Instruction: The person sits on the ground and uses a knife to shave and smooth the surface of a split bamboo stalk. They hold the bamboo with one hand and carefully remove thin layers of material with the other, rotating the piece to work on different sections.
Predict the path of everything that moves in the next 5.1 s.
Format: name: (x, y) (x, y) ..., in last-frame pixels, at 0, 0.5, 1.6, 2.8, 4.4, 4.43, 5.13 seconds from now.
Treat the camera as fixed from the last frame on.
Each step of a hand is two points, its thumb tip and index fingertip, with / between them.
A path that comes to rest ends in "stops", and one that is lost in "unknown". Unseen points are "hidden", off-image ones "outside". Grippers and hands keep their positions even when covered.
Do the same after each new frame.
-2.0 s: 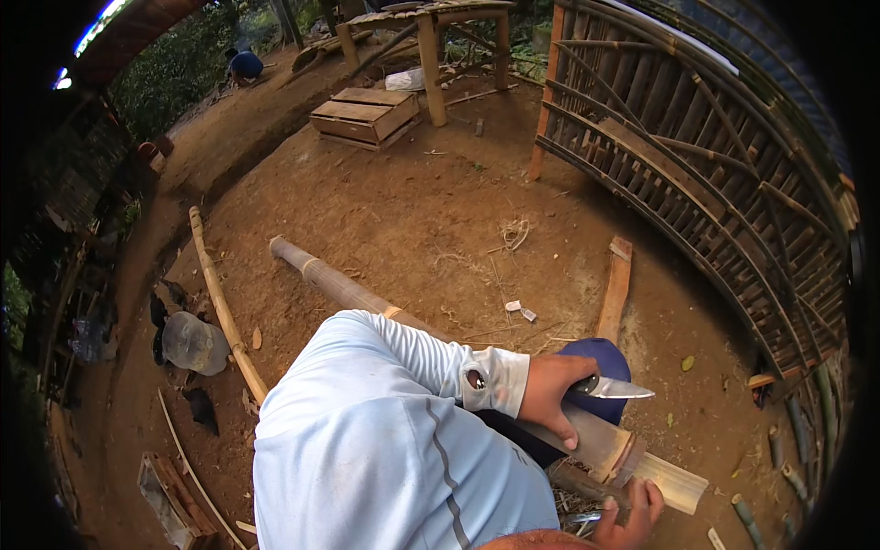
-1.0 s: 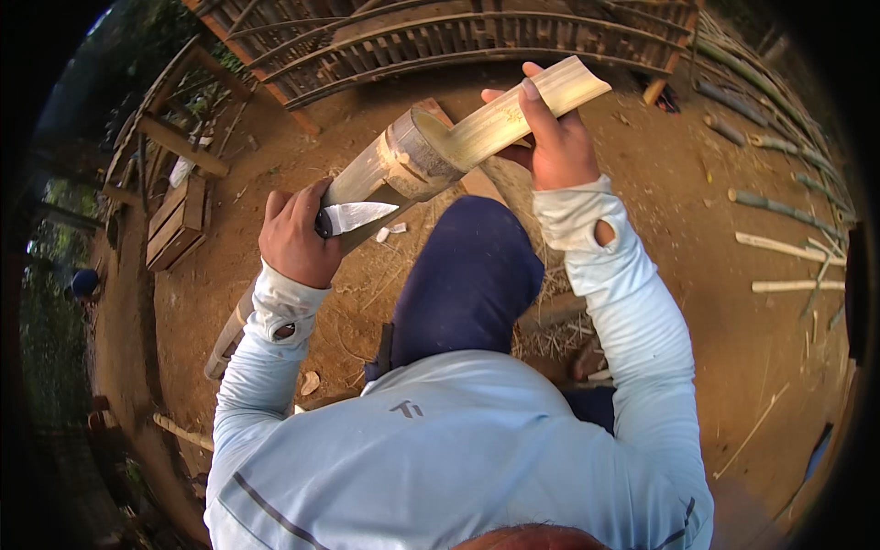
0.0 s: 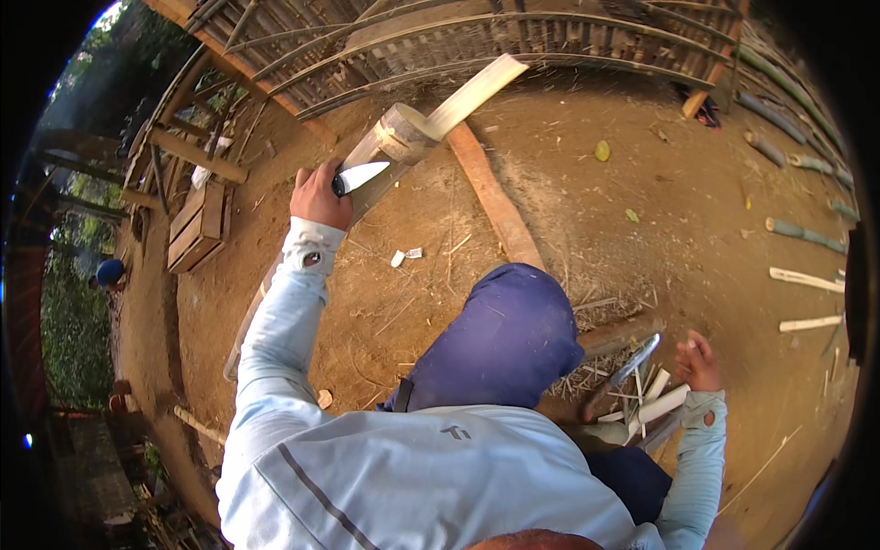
split bamboo stalk: (381, 151) (388, 191) (414, 220) (480, 302) (479, 308) (479, 308) (484, 337)
small knife with black handle: (346, 180) (342, 227) (363, 251) (405, 325) (415, 289) (416, 288) (400, 348)
left hand: (338, 190)/(340, 162) (333, 233)/(338, 200) (354, 256)/(364, 222) (381, 329)/(401, 294) (401, 303)/(421, 269) (401, 303)/(420, 269) (420, 374)/(415, 318)
right hand: (691, 341)/(690, 332) (656, 391)/(659, 363) (580, 297)/(600, 254) (725, 282)/(743, 252) (542, 334)/(547, 336) (550, 329)/(555, 331) (594, 359)/(626, 323)

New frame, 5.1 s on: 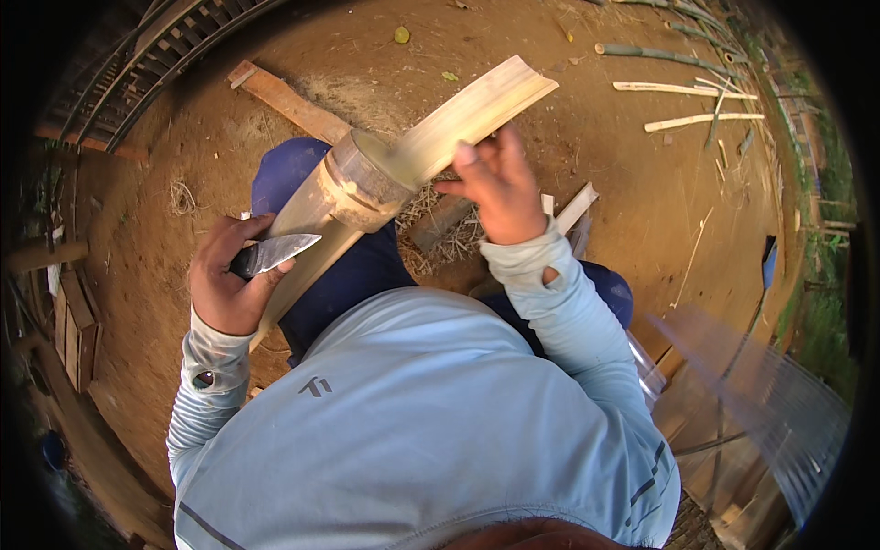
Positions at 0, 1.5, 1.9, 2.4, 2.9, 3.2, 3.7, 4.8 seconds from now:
split bamboo stalk: (340, 197) (451, 223) (399, 225) (405, 253) (406, 260) (403, 257) stops
small knife with black handle: (265, 254) (558, 116) (622, 227) (527, 205) (513, 204) (508, 196) (513, 186) (566, 171)
left hand: (297, 267)/(266, 219) (441, 135)/(492, 35) (430, 167)/(471, 169) (452, 222)/(477, 179) (456, 230)/(475, 179) (454, 227)/(472, 175) (453, 228)/(470, 173) (450, 233)/(466, 175)
right hand: (455, 152)/(472, 119) (512, 183)/(538, 146) (609, 230)/(636, 202) (524, 227)/(540, 180) (507, 232)/(522, 192) (511, 231)/(519, 187) (506, 220)/(524, 179) (552, 200)/(565, 164)

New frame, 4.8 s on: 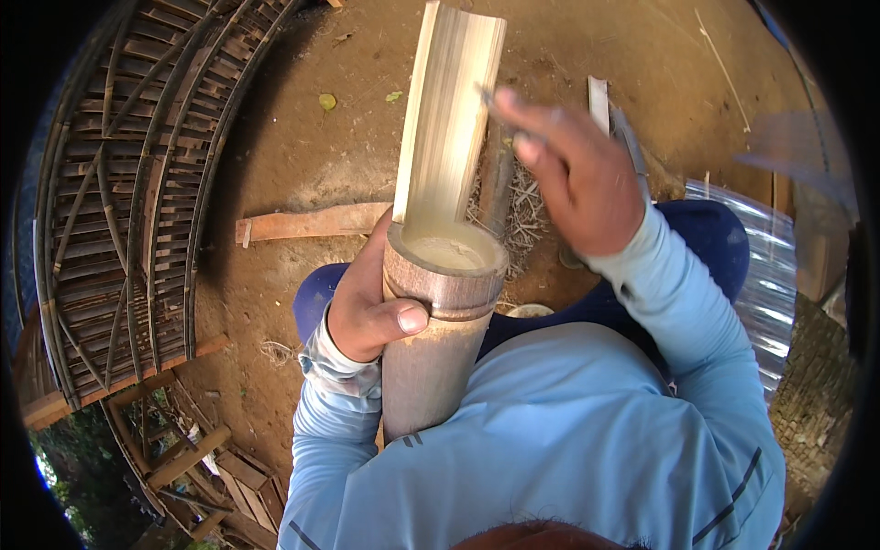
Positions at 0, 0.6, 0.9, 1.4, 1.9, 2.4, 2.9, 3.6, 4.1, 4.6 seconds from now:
small knife with black handle: (509, 121) (506, 106) (508, 103) (514, 91) (512, 94) (512, 93) (522, 114) (517, 29) (495, 156) (501, 110)
right hand: (528, 162)/(499, 117) (521, 146)/(492, 97) (522, 151)/(497, 107) (529, 126)/(507, 86) (532, 114)/(508, 76) (532, 94)/(511, 54) (534, 131)/(521, 78) (532, 48)/(517, 24) (517, 176)/(498, 141) (521, 130)/(504, 99)

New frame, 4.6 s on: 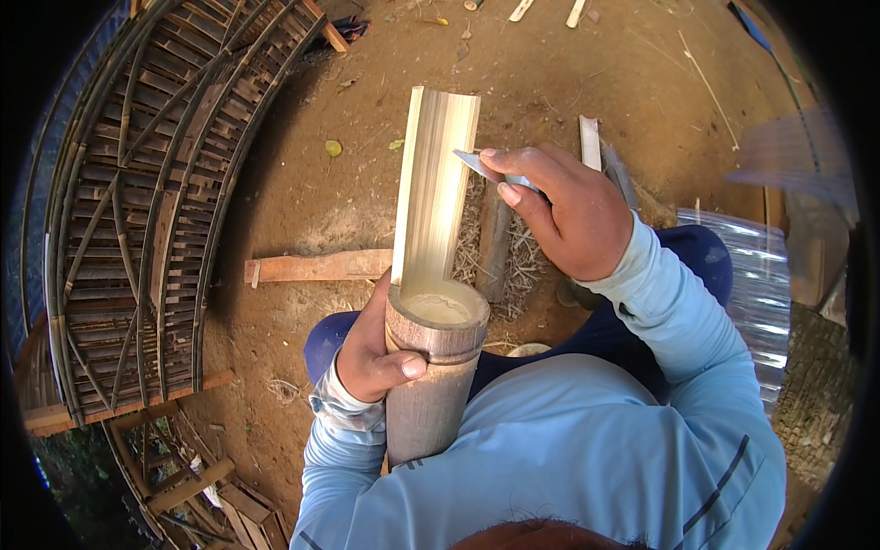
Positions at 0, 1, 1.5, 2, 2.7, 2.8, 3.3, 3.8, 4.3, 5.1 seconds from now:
split bamboo stalk: (435, 375) (427, 370) (424, 372) (424, 372) (425, 368) (424, 367) (419, 368) (425, 370) (422, 372) (414, 370)
small knife with black handle: (492, 172) (519, 114) (483, 181) (528, 100) (517, 124) (524, 92) (525, 154) (514, 142) (489, 91) (489, 86)
left hand: (427, 363)/(425, 268) (412, 358)/(423, 262) (402, 365)/(430, 276) (396, 359)/(437, 285) (393, 348)/(433, 275) (390, 347)/(431, 275) (383, 274)/(433, 222) (355, 213)/(473, 212) (388, 358)/(462, 232) (406, 357)/(451, 235)
right hand: (510, 190)/(494, 162) (529, 137)/(513, 108) (496, 190)/(487, 162) (533, 103)/(514, 101) (456, 160)/(473, 119) (469, 114)/(482, 87) (523, 172)/(506, 161) (527, 146)/(530, 152) (494, 96)/(522, 100) (487, 93)/(508, 92)

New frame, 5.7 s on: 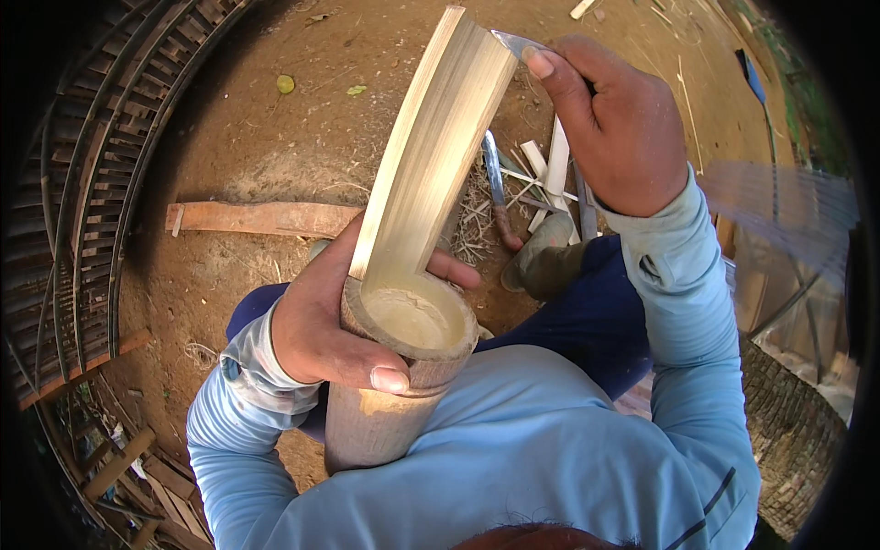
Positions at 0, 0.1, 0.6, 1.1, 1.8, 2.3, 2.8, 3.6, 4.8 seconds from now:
small knife with black handle: (520, 47) (514, 68) (524, 59) (525, 50) (510, 76) (514, 54) (516, 41) (512, 51) (485, 140)
right hand: (529, 65)/(547, 77) (525, 71)/(543, 80) (537, 76)/(556, 83) (531, 68)/(550, 78) (521, 80)/(546, 87) (527, 68)/(546, 76) (522, 71)/(544, 76) (516, 88)/(531, 93) (493, 146)/(516, 152)

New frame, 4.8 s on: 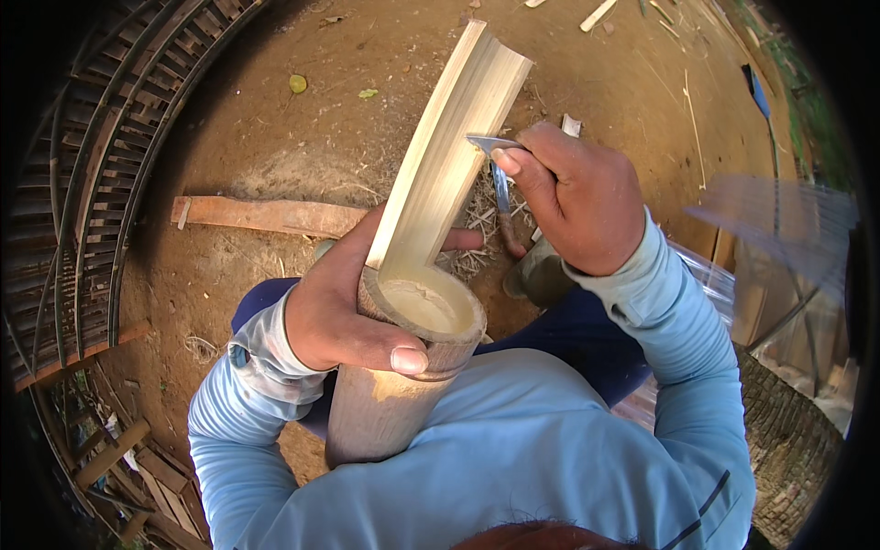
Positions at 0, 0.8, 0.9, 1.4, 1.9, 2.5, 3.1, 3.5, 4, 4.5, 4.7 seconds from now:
small knife with black handle: (495, 144) (471, 188) (485, 158) (486, 161) (481, 168) (450, 253) (493, 202) (452, 226) (424, 231) (536, 136) (538, 129)
left hand: (424, 370)/(439, 192) (423, 365)/(447, 196) (427, 364)/(449, 199) (435, 369)/(451, 197) (435, 369)/(444, 197) (433, 367)/(452, 210) (424, 387)/(444, 206) (419, 361)/(439, 220) (399, 341)/(419, 218) (394, 337)/(430, 193) (386, 324)/(429, 191)
right hand: (503, 150)/(524, 157) (482, 190)/(513, 194) (480, 196)/(511, 202) (479, 201)/(505, 206) (474, 220)/(490, 215) (469, 252)/(474, 234) (469, 246)/(489, 225) (408, 291)/(455, 262) (417, 265)/(448, 253) (486, 127)/(478, 126) (490, 120)/(486, 128)

